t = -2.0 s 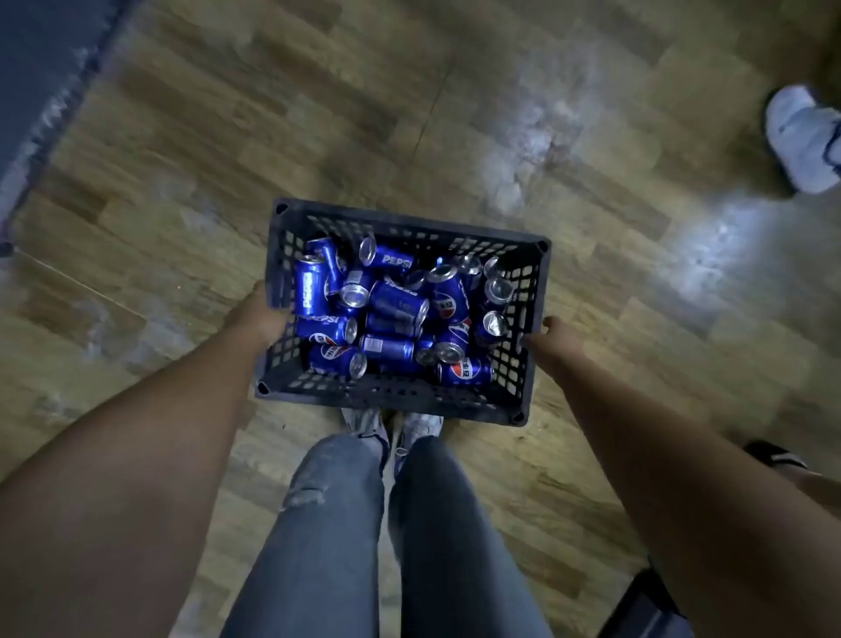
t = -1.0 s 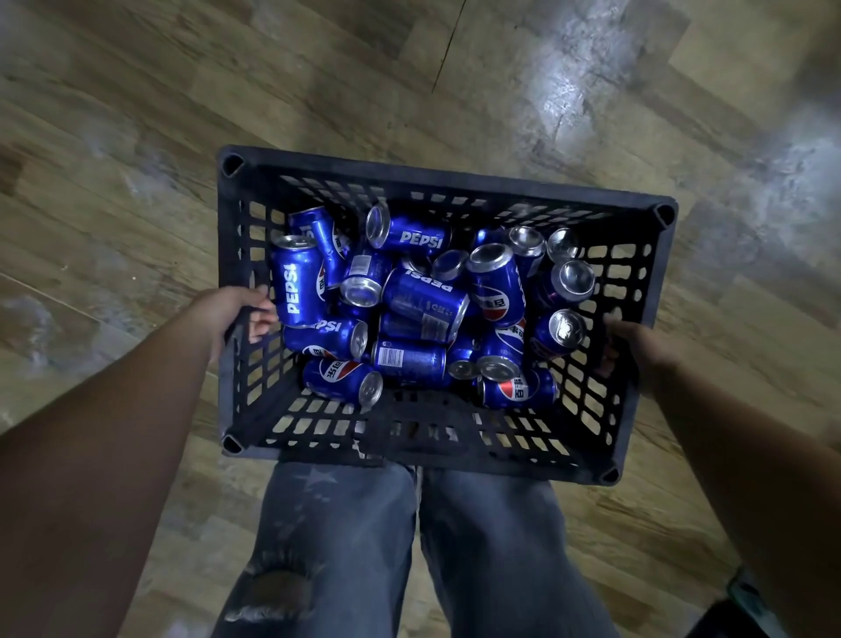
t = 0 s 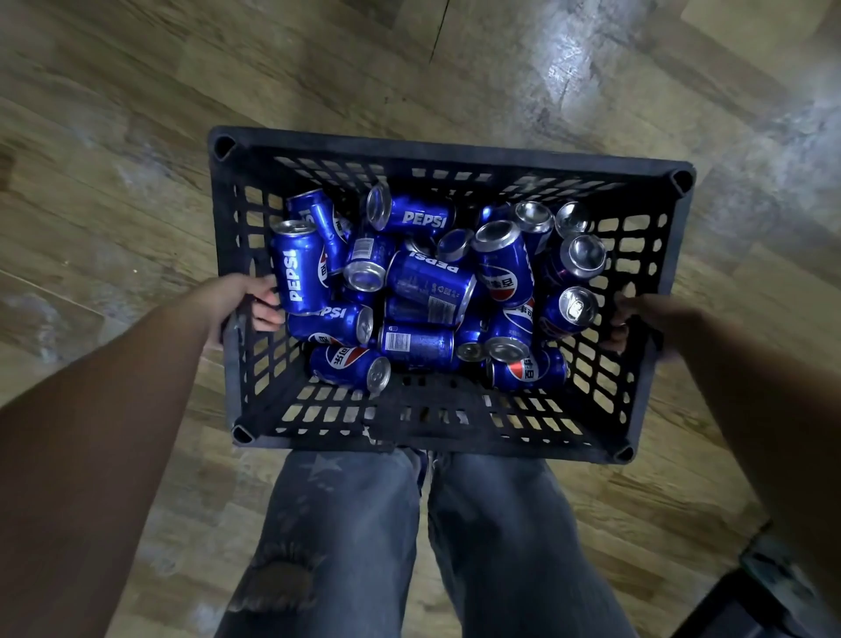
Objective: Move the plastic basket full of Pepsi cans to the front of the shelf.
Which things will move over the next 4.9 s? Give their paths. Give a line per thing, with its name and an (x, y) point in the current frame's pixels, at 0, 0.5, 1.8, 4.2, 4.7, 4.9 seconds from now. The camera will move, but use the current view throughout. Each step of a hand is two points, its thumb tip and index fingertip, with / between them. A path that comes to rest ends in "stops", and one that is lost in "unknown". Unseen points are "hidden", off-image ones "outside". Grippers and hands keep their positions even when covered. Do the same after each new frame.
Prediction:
black plastic basket: (444, 297) (444, 297) (444, 259) outside outside outside
left hand: (278, 281)/(279, 303) (275, 285)/(267, 300) (223, 206)/(198, 234) unknown
right hand: (610, 297)/(617, 319) (611, 302)/(608, 319) (676, 241)/(704, 253) outside unknown

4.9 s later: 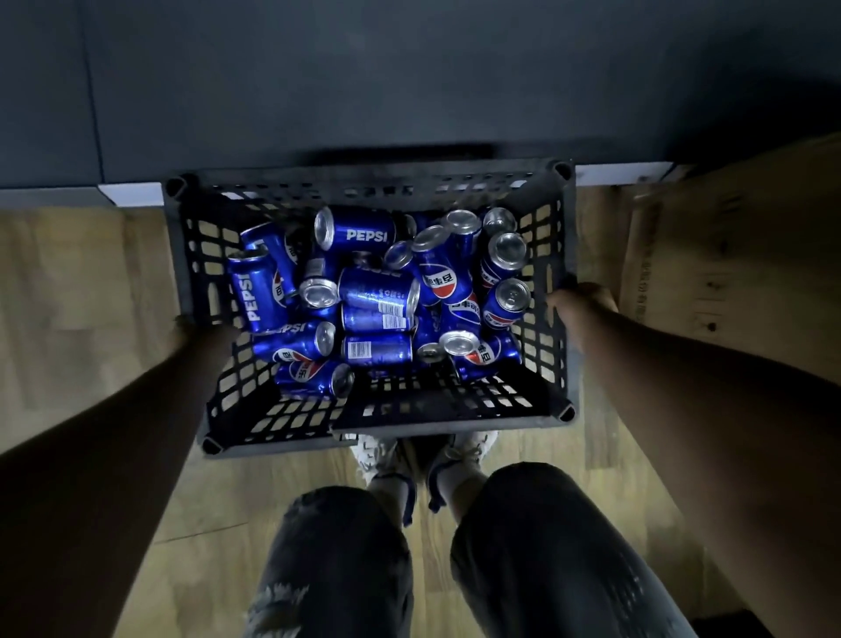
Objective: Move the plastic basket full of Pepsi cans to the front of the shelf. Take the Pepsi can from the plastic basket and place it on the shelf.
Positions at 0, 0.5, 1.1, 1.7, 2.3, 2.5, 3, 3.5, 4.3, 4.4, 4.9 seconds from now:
blue Pepsi can: (442, 266) (442, 266) (442, 266) (440, 269) (488, 301) (507, 305) (776, 229) hidden hidden hidden hidden

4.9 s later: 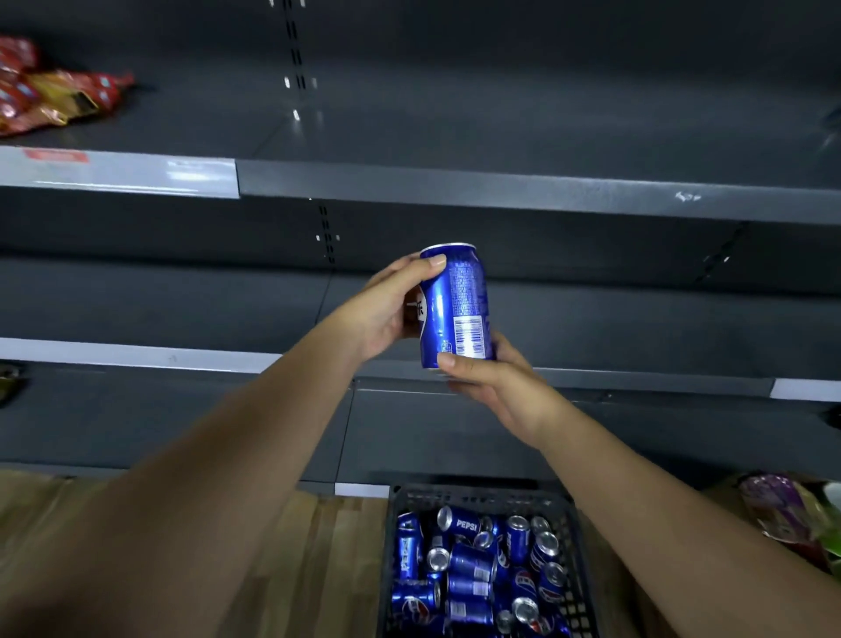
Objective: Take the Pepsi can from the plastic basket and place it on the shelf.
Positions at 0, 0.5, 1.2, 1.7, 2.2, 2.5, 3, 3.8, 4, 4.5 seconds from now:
blue Pepsi can: (455, 306) (437, 193) (428, 126) (384, 64) (386, 47) (379, 43) (434, 22) (426, 25) (391, 29) (332, 57)
left hand: (447, 268)/(452, 266) (416, 142)/(442, 156) (452, 13)/(421, 47) outside outside outside outside outside/(395, 15) (327, 68)/(337, 78) (269, 83)/(278, 85)
right hand: (428, 371)/(441, 327) (397, 270)/(415, 232) (358, 214)/(434, 155) (373, 191)/(345, 150) (340, 162)/(393, 124) (343, 153)/(357, 107) (373, 147)/(431, 88) (376, 104)/(428, 50) (355, 95)/(404, 53) (316, 112)/(356, 84)

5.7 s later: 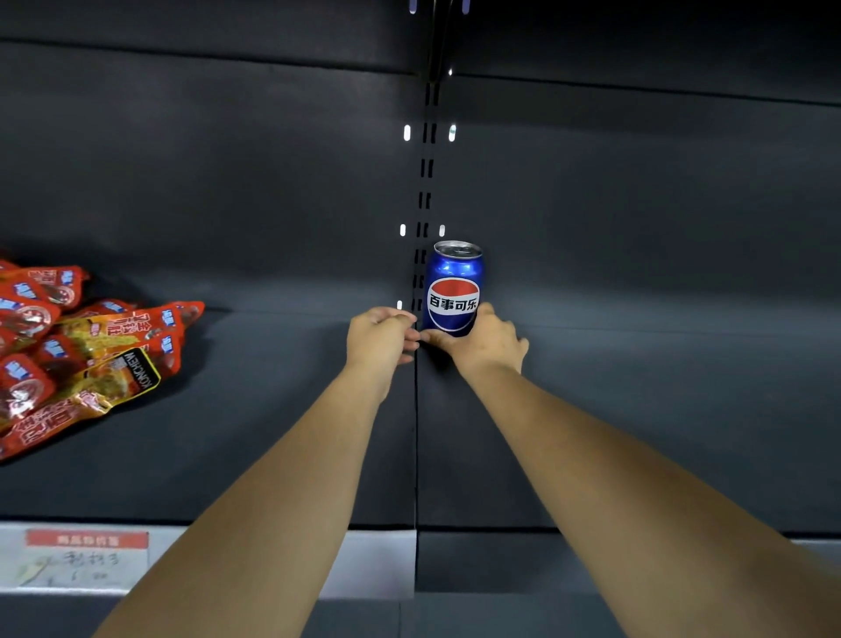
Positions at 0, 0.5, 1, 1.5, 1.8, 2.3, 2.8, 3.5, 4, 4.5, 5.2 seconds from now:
blue Pepsi can: (453, 288) (457, 293) (510, 332) stops
left hand: (407, 318)/(414, 317) (423, 312)/(432, 311) (704, 460)/(754, 470) outside outside outside outside outside outside outside outside
right hand: (423, 325)/(470, 317) (457, 326)/(478, 320) (688, 482)/(735, 508) outside outside outside outside outside outside outside outside

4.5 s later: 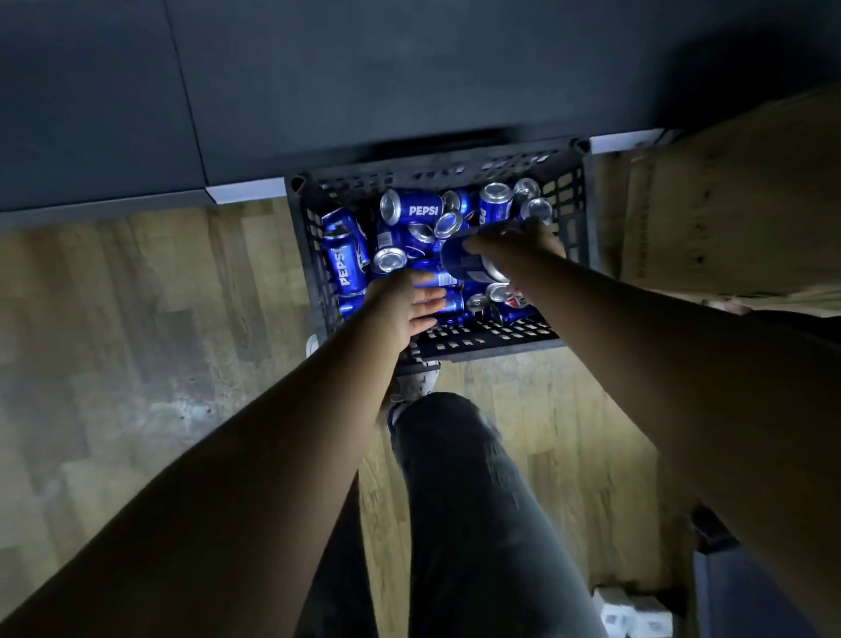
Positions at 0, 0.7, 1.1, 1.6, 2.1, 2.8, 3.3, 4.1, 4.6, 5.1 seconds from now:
left hand: (423, 278)/(443, 281) (282, 77)/(374, 164) unknown
right hand: (463, 237)/(483, 236) (377, 172)/outside unknown

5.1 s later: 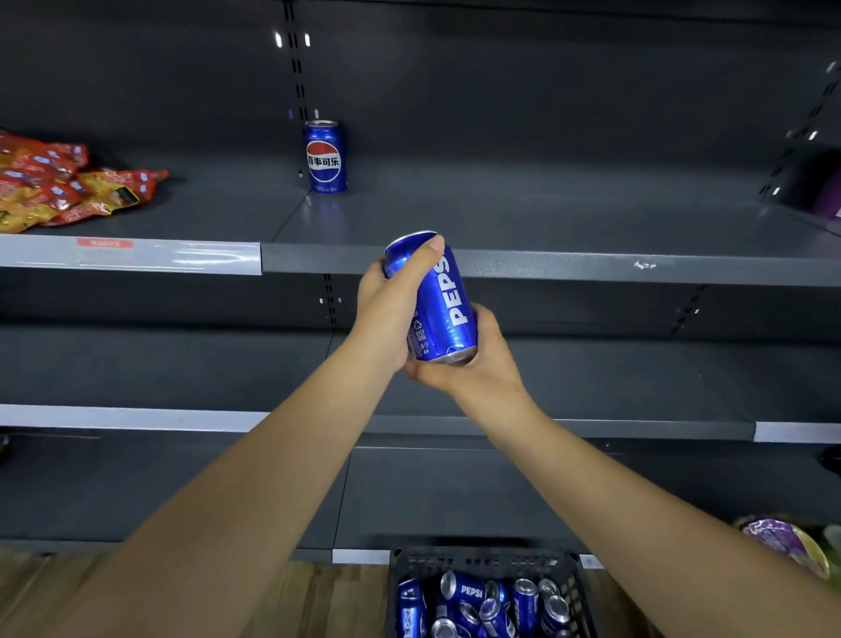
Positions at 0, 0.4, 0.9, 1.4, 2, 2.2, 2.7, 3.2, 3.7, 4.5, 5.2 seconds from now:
blue Pepsi can: (326, 157) (326, 157) (326, 157) (326, 157) (326, 157) (326, 157) (326, 157) (329, 162) (338, 162) (343, 159) (337, 153)
blue Pepsi can: (432, 299) (425, 294) (439, 301) (460, 307) (426, 224) (401, 173) (368, 167) (362, 158) (370, 155) stops
left hand: (444, 245)/(430, 259) (422, 238)/(448, 261) (441, 237)/(435, 260) (450, 245)/(451, 268) (387, 170)/(412, 188) (325, 162)/(343, 163) (302, 168)/(308, 166) (327, 177)/(318, 175) (340, 178)/(321, 176) (347, 179)/(334, 182) (347, 194)/(340, 182)
right hand: (403, 364)/(439, 305) (424, 343)/(407, 321) (405, 353)/(448, 313) (427, 353)/(451, 321) (393, 274)/(415, 247) (368, 221)/(405, 193) (343, 203)/(375, 186) (342, 191)/(380, 169) (353, 186)/(380, 172) (365, 187)/(393, 174) (370, 201)/(398, 185)

